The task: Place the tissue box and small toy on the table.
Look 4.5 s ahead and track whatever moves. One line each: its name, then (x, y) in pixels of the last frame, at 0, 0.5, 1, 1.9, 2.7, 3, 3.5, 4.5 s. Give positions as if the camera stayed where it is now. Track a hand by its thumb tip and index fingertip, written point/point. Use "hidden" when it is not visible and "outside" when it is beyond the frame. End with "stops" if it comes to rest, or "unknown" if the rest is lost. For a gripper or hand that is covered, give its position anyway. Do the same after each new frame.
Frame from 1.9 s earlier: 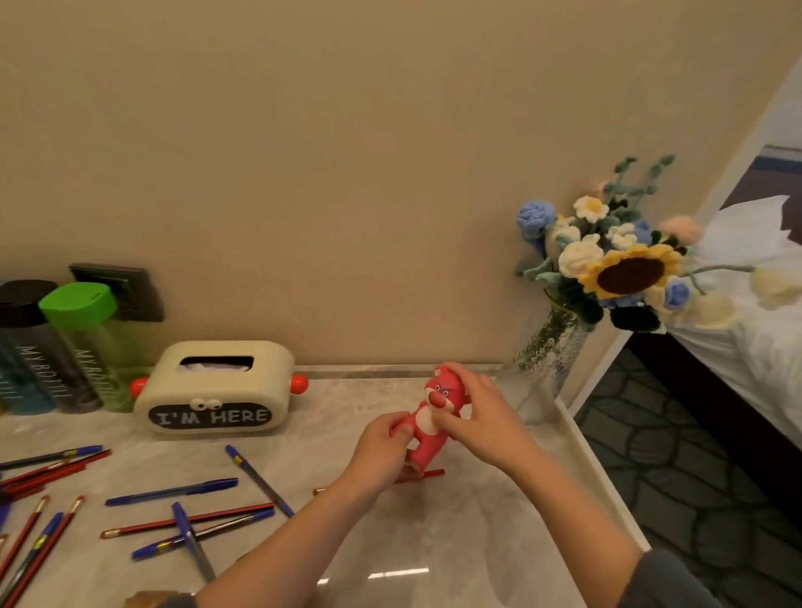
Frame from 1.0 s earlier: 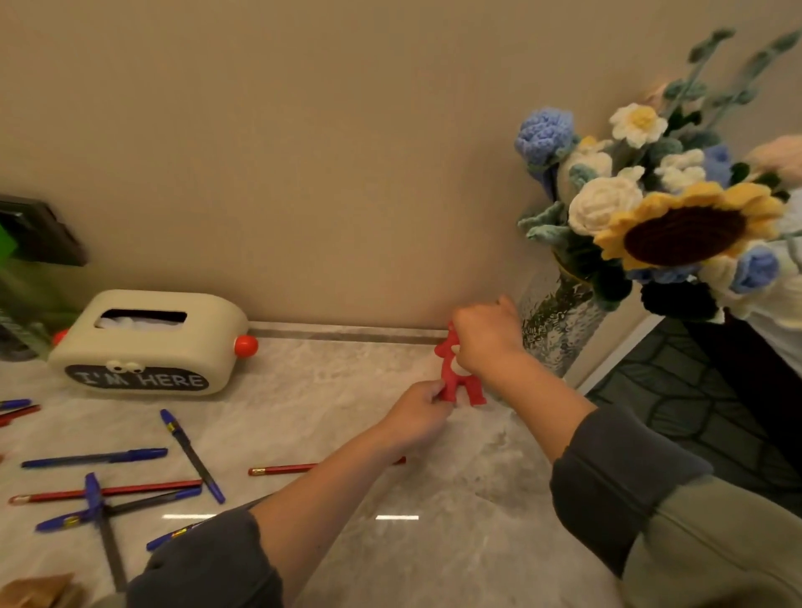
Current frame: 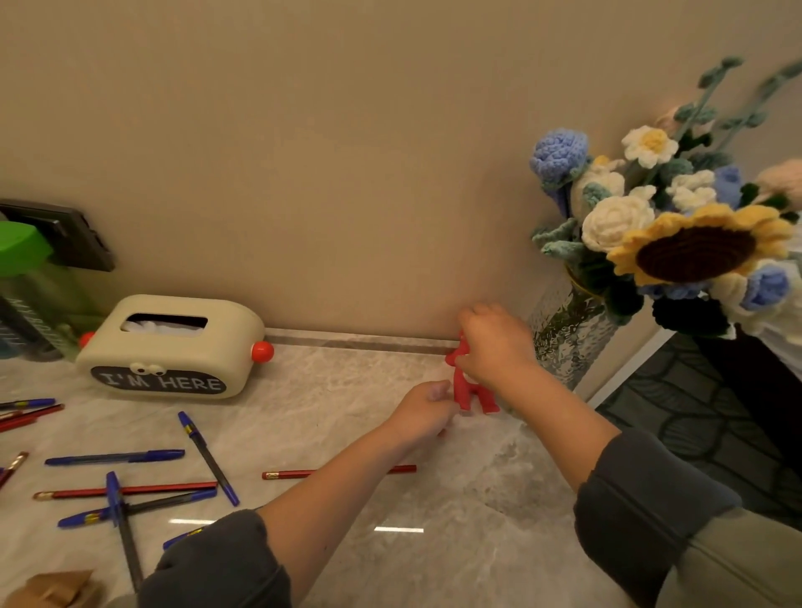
faceted wooden puzzle: (59, 592) (59, 592) (59, 592) (82, 603) (290, 389) (320, 363) (313, 352) (301, 352)
blocky wooden burr puzzle: hidden hidden (184, 607) (174, 607) (345, 397) (363, 362) (349, 351) (350, 355)
left hand: (455, 408)/(471, 404) (343, 426)/(358, 402) (139, 506)/(159, 463) outside/(34, 544) (297, 410)/(280, 348) (314, 379)/(320, 332) (299, 356)/(308, 316) (163, 458)/(169, 425)
right hand: (458, 349)/(461, 324) (380, 415)/(368, 395) (204, 489)/(198, 457) outside/(180, 547) (329, 417)/(345, 376) (345, 375)/(360, 348) (338, 360)/(356, 334) (217, 445)/(229, 400)

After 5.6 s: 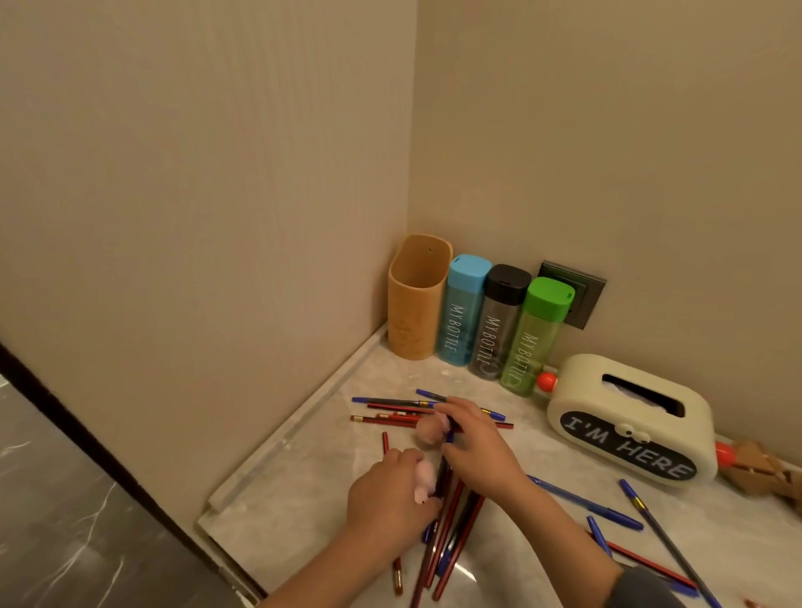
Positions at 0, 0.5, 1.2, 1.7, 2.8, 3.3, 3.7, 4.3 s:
pink pig figurine: (425, 478) (424, 467) (448, 447) (542, 478) outside outside outside outside
small cream-headed doll figurine: (434, 429) (431, 430) (475, 422) (620, 486) outside outside outside outside
left hand: (442, 493)/(429, 449) (439, 482)/(427, 449) (462, 470)/(463, 434) (553, 495)/(564, 463) outside outside outside outside
right hand: (450, 447)/(431, 407) (447, 437)/(425, 414) (473, 443)/(487, 411) (582, 488)/(621, 450) outside outside outside outside

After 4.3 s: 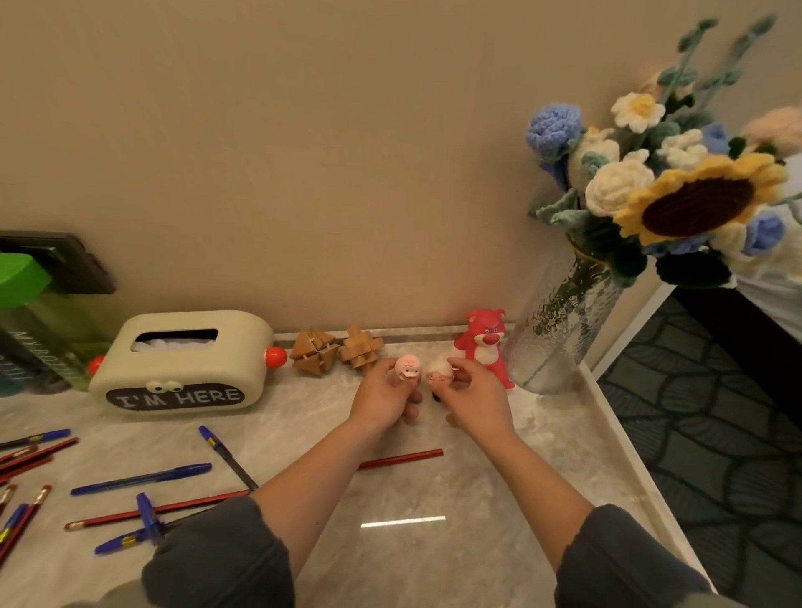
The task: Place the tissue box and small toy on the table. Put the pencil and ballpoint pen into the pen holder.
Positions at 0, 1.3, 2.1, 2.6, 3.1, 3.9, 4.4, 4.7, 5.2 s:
pink pig figurine: (407, 369) (407, 344) stops
small cream-headed doll figurine: (440, 374) (435, 338) (429, 338) (434, 338) stops
left hand: (413, 376)/(411, 367) (412, 354)/(410, 340) (387, 362)/(379, 320) (367, 355)/(379, 323) (377, 362)/(382, 316) (139, 531)/(148, 498) outside outside outside
right hand: (428, 378)/(440, 363) (437, 358)/(442, 327) (426, 333)/(428, 305) (440, 338)/(441, 331) (440, 349)/(424, 306) (214, 517)/(191, 502) outside outside outside

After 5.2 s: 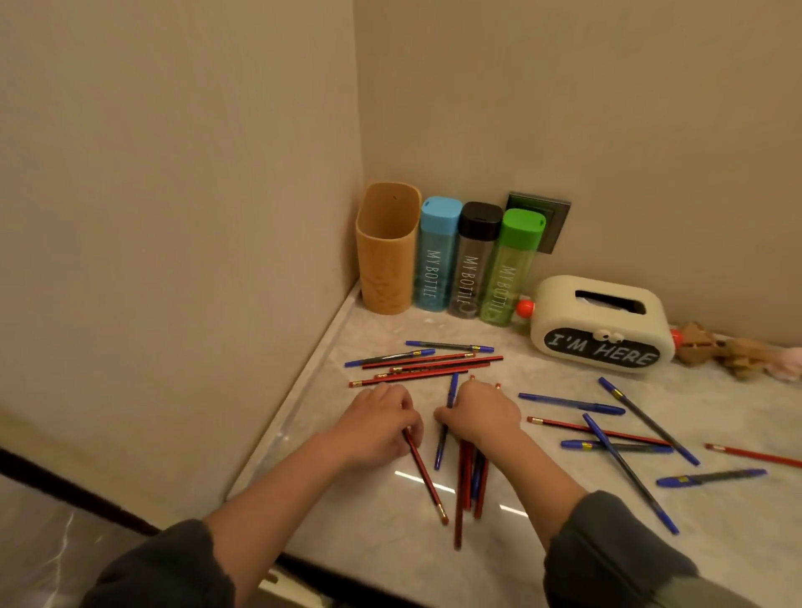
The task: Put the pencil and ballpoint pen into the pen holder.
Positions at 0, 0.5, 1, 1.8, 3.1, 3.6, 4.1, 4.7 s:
red pencil with eraser: (424, 474) (444, 431) (454, 421) (425, 311) (416, 220) stops
blue ballpoint pen: (446, 421) (511, 398) (516, 423) (435, 274) (380, 191) stops
red pencil with eraser: (484, 476) (484, 476) (484, 476) (430, 303) (381, 189) stops
blue ballpoint pen: (390, 357) (390, 357) (390, 357) (390, 357) (390, 357) (390, 357) (408, 358) (411, 348)
left hand: (413, 442)/(424, 432) (421, 424)/(424, 421) (455, 416)/(471, 410) (426, 309)/(430, 291) (383, 244)/(379, 227) (414, 349)/(417, 334) (411, 358)/(407, 355) (413, 343)/(410, 352)
right hand: (437, 407)/(456, 412) (508, 399)/(495, 415) (509, 432)/(520, 441) (427, 293)/(425, 314) (432, 218)/(426, 200) (475, 349)/(470, 340) (468, 346)/(461, 329) (469, 344)/(463, 330)

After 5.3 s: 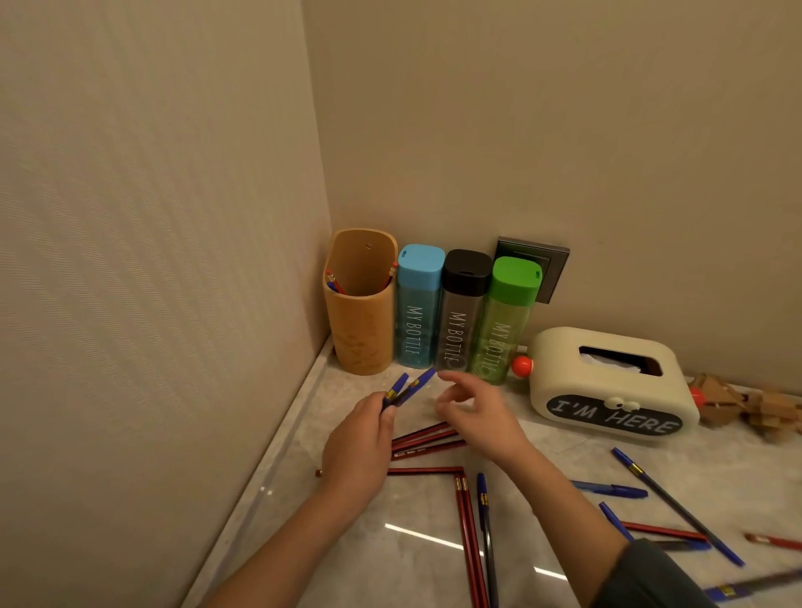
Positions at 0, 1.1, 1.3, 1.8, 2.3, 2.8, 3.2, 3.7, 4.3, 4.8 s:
blue ballpoint pen: (393, 391) (397, 374) (384, 341) (354, 169) (364, 256) (367, 267) (368, 275) (370, 285) stops
blue ballpoint pen: (415, 386) (420, 363) (408, 329) (369, 147) (375, 247) (374, 261) (374, 272) (374, 284) stops
red pencil with eraser: (421, 434) (414, 385) (403, 350) (380, 134) (383, 243) (379, 284) stops
bunch of red pencils: (422, 455) (422, 455) (422, 455) (422, 455) (422, 455) (422, 455) (422, 455) (406, 464) (405, 456) (411, 437)
left hand: (394, 401)/(397, 400) (396, 385)/(403, 377) (389, 357)/(398, 360) (365, 189)/(384, 199) (379, 263)/(365, 266) (376, 304)/(358, 257) (395, 422)/(395, 397) (392, 476)/(397, 438) (373, 474)/(354, 411) (369, 467)/(334, 401)
right hand: (436, 399)/(435, 373) (432, 363)/(431, 354) (418, 326)/(413, 310) (376, 154)/(361, 149) (376, 242)/(377, 242) (404, 275)/(400, 260) (420, 420)/(413, 407) (421, 438)/(414, 434) (396, 464)/(400, 450) (403, 443)/(403, 441)

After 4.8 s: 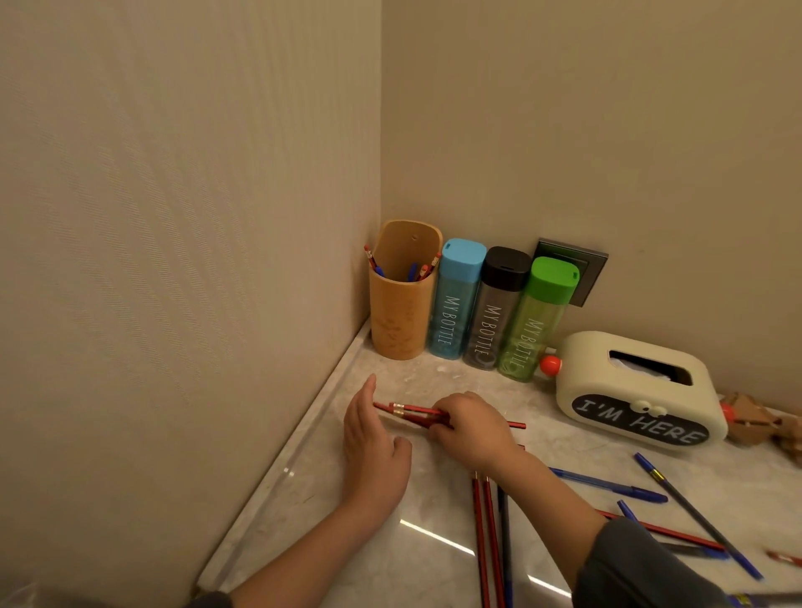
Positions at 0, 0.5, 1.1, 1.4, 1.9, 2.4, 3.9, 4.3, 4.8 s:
bunch of red pencils: (439, 417) (434, 369) (437, 271) (422, 171) (425, 233) (424, 262) stops
blue ballpoint pen: (505, 545) (505, 545) (505, 545) (505, 545) (505, 545) (505, 545) (524, 563) (554, 555) (494, 539)
pair of red pencils: (487, 542) (487, 542) (487, 542) (487, 542) (487, 542) (487, 542) (487, 542) (487, 542) outside
left hand: (397, 440)/(372, 374) (420, 339)/(432, 337) (432, 271)/(432, 258) (418, 160)/(423, 146) (421, 230)/(424, 223) (411, 249)/(420, 232) (470, 547)/(481, 516) (464, 541)/(481, 521) (450, 519)/(460, 489)
right hand: (430, 422)/(430, 422) (432, 355)/(424, 375) (424, 283)/(430, 305) (416, 170)/(413, 180) (424, 233)/(436, 234) (436, 256)/(439, 233) (503, 523)/(513, 515) (525, 514)/(525, 521) (481, 537)/(497, 539)

